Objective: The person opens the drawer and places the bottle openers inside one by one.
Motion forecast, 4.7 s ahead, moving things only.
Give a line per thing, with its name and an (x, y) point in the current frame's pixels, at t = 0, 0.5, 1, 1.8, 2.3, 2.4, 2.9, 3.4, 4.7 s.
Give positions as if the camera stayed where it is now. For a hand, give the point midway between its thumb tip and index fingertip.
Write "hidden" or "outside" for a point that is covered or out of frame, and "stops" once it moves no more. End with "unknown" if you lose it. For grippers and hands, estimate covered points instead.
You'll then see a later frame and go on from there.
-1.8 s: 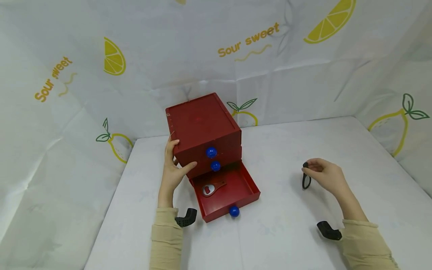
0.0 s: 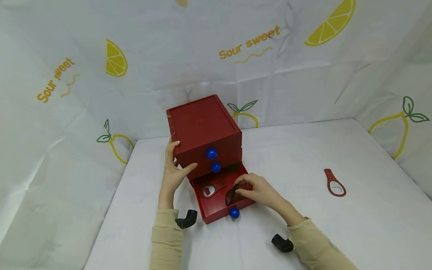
black bottle opener: (233, 194) (221, 199) (220, 200) stops
red bottle opener: (335, 184) (335, 184) (335, 184) (335, 184) (335, 184) (335, 184) (334, 183) (334, 182) (278, 174)
right hand: (241, 190) (236, 195) (235, 196) (235, 191) (252, 178) (262, 176) (321, 175) (343, 188) (285, 182)

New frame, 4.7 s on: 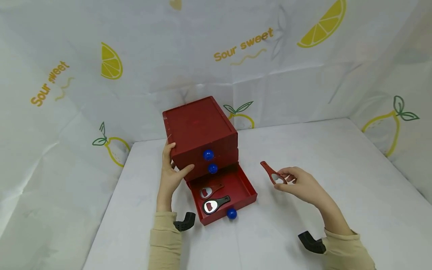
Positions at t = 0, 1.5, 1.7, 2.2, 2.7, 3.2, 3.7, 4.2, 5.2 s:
red bottle opener: (274, 174) (235, 185) (234, 186) (234, 189) (235, 190) (235, 190) (235, 190) (235, 190) hidden
red drawer with blue knob: (223, 196) (223, 196) (223, 196) (223, 196) (223, 196) (223, 196) (223, 196) (223, 196) (216, 184)
right hand: (281, 181) (243, 191) (241, 189) (240, 186) (240, 188) (242, 210) (240, 217) (237, 216) (224, 191)

